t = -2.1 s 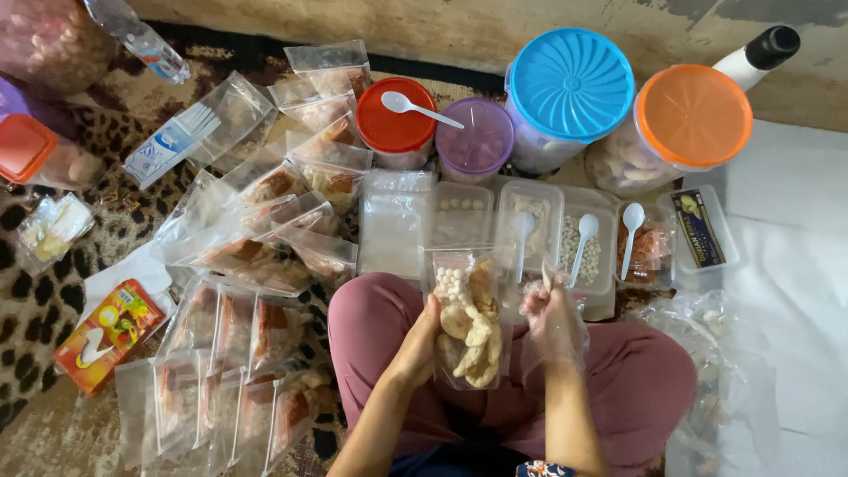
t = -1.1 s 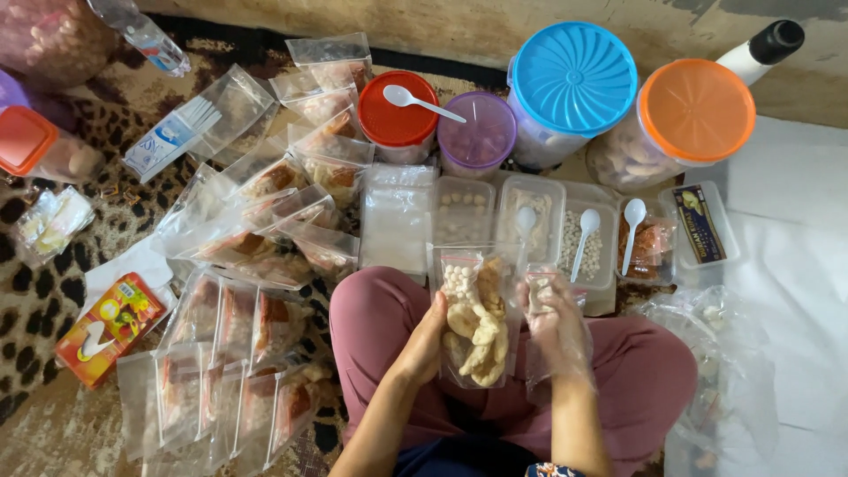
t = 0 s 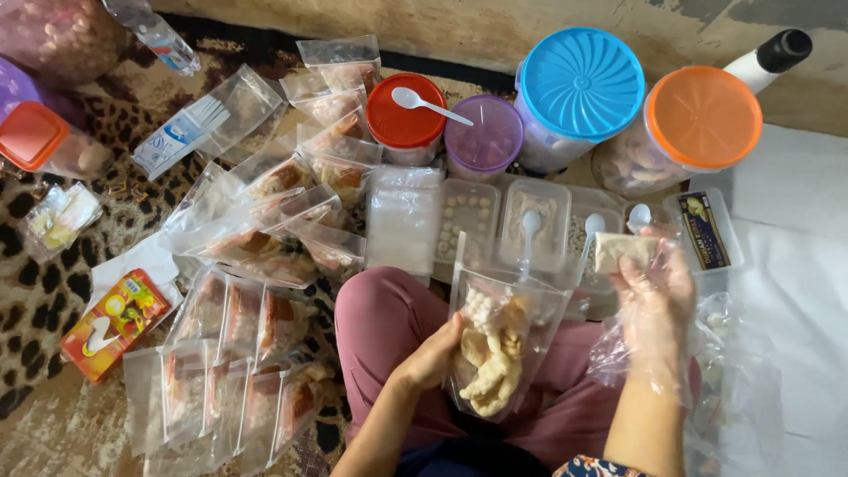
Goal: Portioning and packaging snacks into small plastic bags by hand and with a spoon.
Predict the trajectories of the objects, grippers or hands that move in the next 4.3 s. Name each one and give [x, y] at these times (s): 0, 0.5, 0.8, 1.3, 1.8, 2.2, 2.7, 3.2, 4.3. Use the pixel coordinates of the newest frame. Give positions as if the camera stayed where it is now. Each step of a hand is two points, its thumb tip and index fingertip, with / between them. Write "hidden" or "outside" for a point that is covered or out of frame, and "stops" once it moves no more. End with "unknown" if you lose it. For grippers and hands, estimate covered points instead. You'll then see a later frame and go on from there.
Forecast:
small sachet of cream-colored pieces: [624, 253] [551, 270] [537, 283] [527, 319] [518, 333] [513, 338] [528, 322] [529, 338] [527, 335]
left hand: [464, 310]/[493, 304] [471, 332]/[488, 314] [475, 331]/[494, 308] [479, 332]/[503, 312] [479, 327]/[503, 308] [480, 332]/[501, 311] [473, 318]/[501, 300] [475, 323]/[499, 303] [503, 347]/[511, 314]
right hand: [620, 255]/[648, 232] [566, 260]/[553, 257] [558, 273]/[547, 276] [533, 304]/[532, 304] [518, 333]/[503, 326] [516, 353]/[495, 353] [524, 311]/[521, 297] [517, 346]/[515, 338] [524, 319]/[512, 314]

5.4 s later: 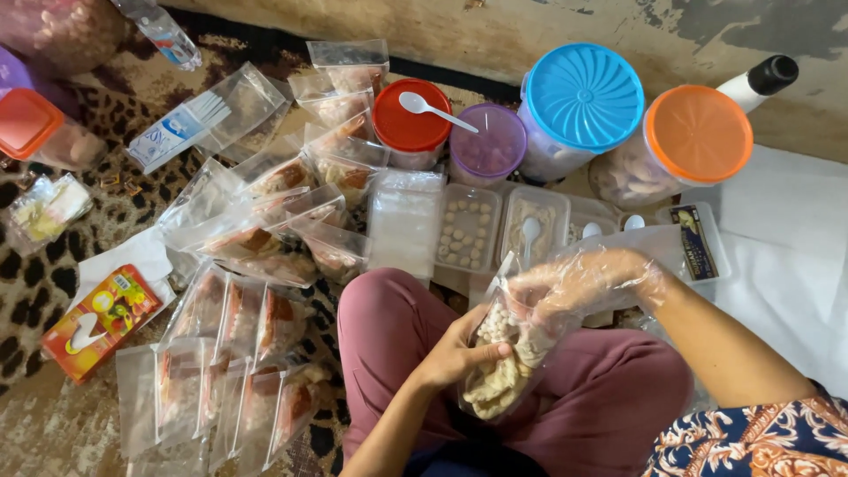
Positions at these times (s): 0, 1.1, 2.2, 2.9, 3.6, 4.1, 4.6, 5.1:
clear zip pouch of pale crackers: [506, 344] [510, 339] [514, 341] [509, 333] [509, 335] [500, 340] [501, 337] [489, 334]
small sachet of cream-colored pieces: [531, 339] [523, 332] [527, 331] [526, 322] [516, 328] [512, 322] [508, 320] [496, 312]
left hand: [508, 350]/[514, 313] [510, 358]/[509, 303] [472, 304]/[511, 286] [465, 304]/[508, 292] [464, 297]/[503, 283] [507, 358]/[501, 316] [512, 337]/[498, 323] [499, 335]/[487, 327]
right hand: [539, 324]/[529, 324] [505, 303]/[519, 299] [487, 300]/[502, 309] [506, 266]/[531, 284] [509, 302]/[518, 317] [495, 293]/[501, 314] [487, 285]/[503, 299] [504, 248]/[507, 241]

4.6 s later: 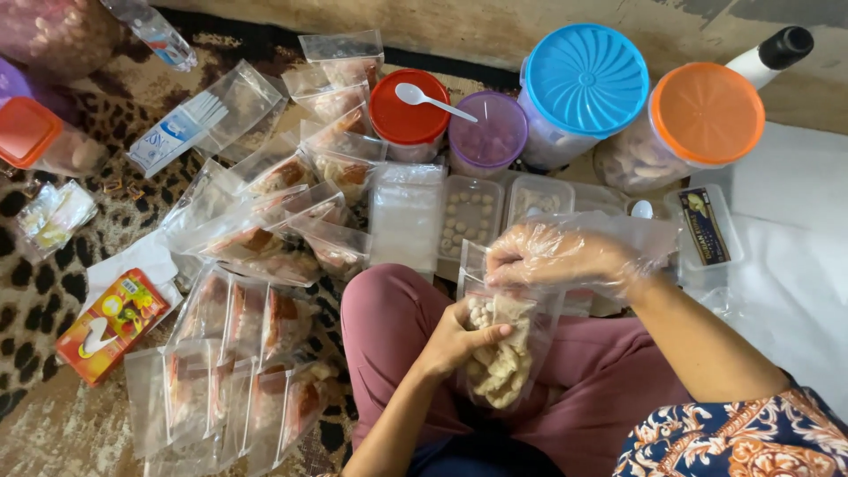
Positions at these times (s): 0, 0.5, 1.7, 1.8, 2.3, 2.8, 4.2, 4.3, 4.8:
clear zip pouch of pale crackers: [504, 331] [491, 328] [484, 310] [483, 304] [495, 293] [508, 290] [500, 287] [500, 288] [505, 292]
small sachet of cream-colored pieces: [510, 313] [499, 305] [488, 283] [487, 278] [496, 267] [510, 264] stops
small sachet of red chili seasoning: hidden hidden hidden hidden hidden [701, 233] [688, 228] [679, 229] [676, 240]
left hand: [514, 330]/[501, 316] [501, 328]/[489, 321] [487, 296]/[489, 292] [486, 292]/[488, 287] [495, 279]/[497, 275] [510, 276]/[511, 278] stops
right hand: [487, 279]/[504, 293] [502, 241]/[505, 234] [725, 265]/[724, 264] [736, 260]/[729, 262] [654, 233]/[659, 238] [711, 226]/[708, 222] [673, 236]/[680, 221] [686, 227]/[673, 218] [717, 227]/[670, 227]

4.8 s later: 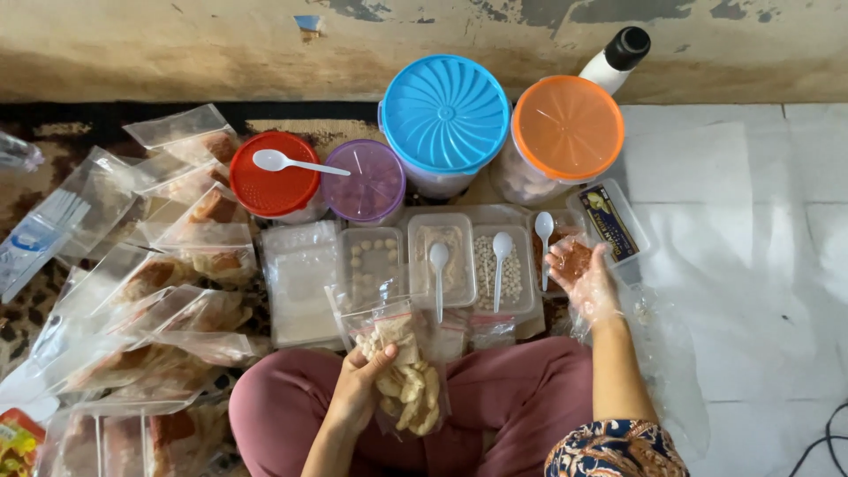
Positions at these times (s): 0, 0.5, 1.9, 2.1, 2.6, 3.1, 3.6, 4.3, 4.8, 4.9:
clear zip pouch of pale crackers: [400, 363] [392, 391] [370, 465] [372, 459] [365, 463] [396, 427] [395, 421] [390, 424] [355, 468] [368, 456]
small sachet of cream-colored pieces: [398, 333] [391, 355] hidden hidden hidden hidden hidden hidden hidden hidden
small sachet of red chili seasoning: [571, 258] [544, 287] [372, 397] [369, 425] [370, 450] [371, 457] [375, 463] [373, 476] [386, 466] [389, 464]
left hand: [395, 348]/[401, 345] [390, 369]/[388, 371] [386, 461]/[371, 450] [383, 451]/[373, 443] [383, 459]/[375, 441] [369, 395]/[395, 394] [366, 387]/[395, 388] [364, 391]/[391, 389] [340, 414]/[379, 413] [352, 411]/[385, 412]
right hand: [604, 240]/[564, 245] [571, 281]/[539, 272] [380, 398]/[377, 385] [381, 423]/[382, 407] outside/[389, 468] outside/[375, 464] [368, 456]/[390, 443] outside/[388, 476] outside outside

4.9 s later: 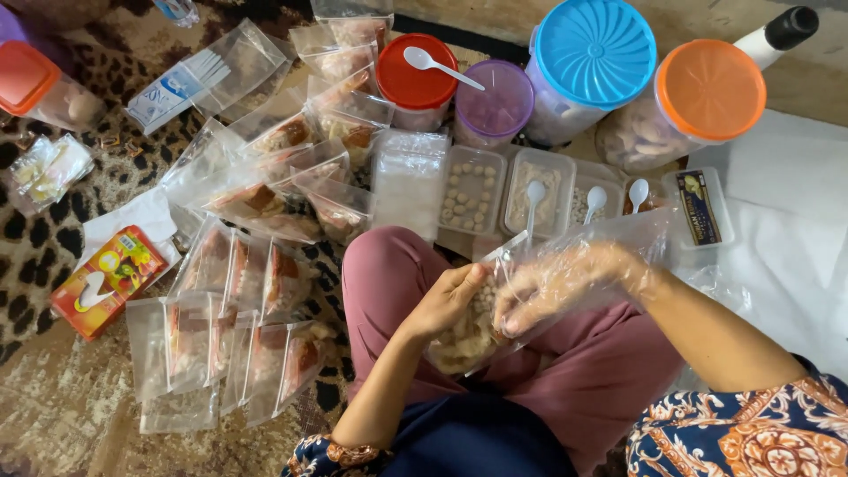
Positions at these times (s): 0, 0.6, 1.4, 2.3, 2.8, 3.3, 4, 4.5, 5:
clear zip pouch of pale crackers: [482, 311] [495, 303] [496, 307] [497, 305] [497, 305] [502, 314] stops
small sachet of red chili seasoning: [515, 311] [521, 311] [517, 297] [521, 295] [522, 294] [526, 304] [522, 306] stops
left hand: [482, 267]/[502, 282] [481, 258]/[499, 283] [513, 291]/[489, 294] [517, 288]/[493, 295] [510, 266]/[489, 283] [515, 288]/[504, 289] [506, 277]/[514, 271] stops
right hand: [502, 333]/[487, 325] [524, 272]/[539, 274] [525, 250]/[498, 244] [526, 254]/[499, 223] [520, 263]/[513, 244] [524, 261]/[499, 219] [529, 255]/[510, 231] [531, 255]/[503, 225] [519, 250]/[514, 236]

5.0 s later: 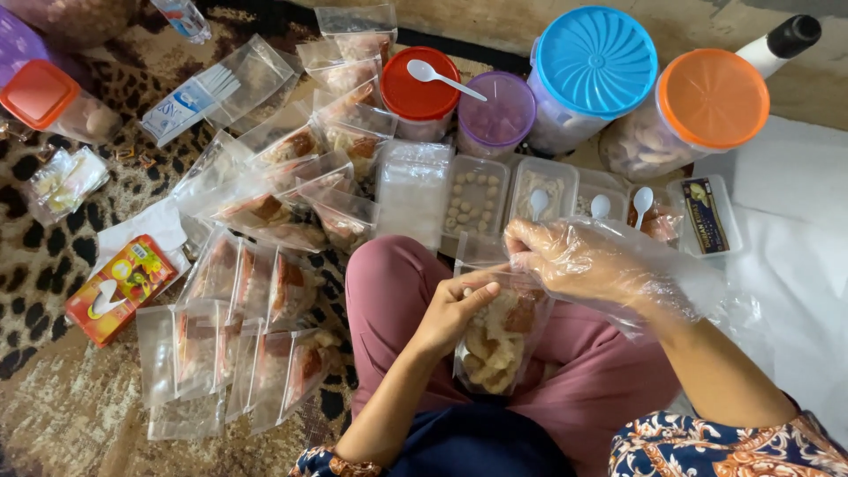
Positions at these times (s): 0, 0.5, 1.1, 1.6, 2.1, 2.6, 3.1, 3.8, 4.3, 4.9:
small sachet of red chili seasoning: [519, 315] [524, 318] [517, 309] [515, 318] [520, 318] [518, 323] [526, 331] hidden hidden [524, 340]
left hand: [503, 283]/[509, 283] [503, 279]/[512, 273] [491, 271]/[503, 266] [468, 274]/[476, 272] [468, 270]/[476, 283] [470, 274]/[477, 289] [501, 290]/[499, 290] [488, 281]/[481, 293] [520, 310]/[516, 305] [497, 285]/[490, 299]
right hand: [519, 259]/[514, 245] [519, 286]/[495, 254] [521, 284]/[537, 255] [540, 287]/[548, 294] [547, 286]/[560, 294] [532, 293]/[541, 295] [527, 298]/[522, 301] [528, 302]/[529, 307] [531, 318]/[536, 321] [581, 317]/[545, 304]

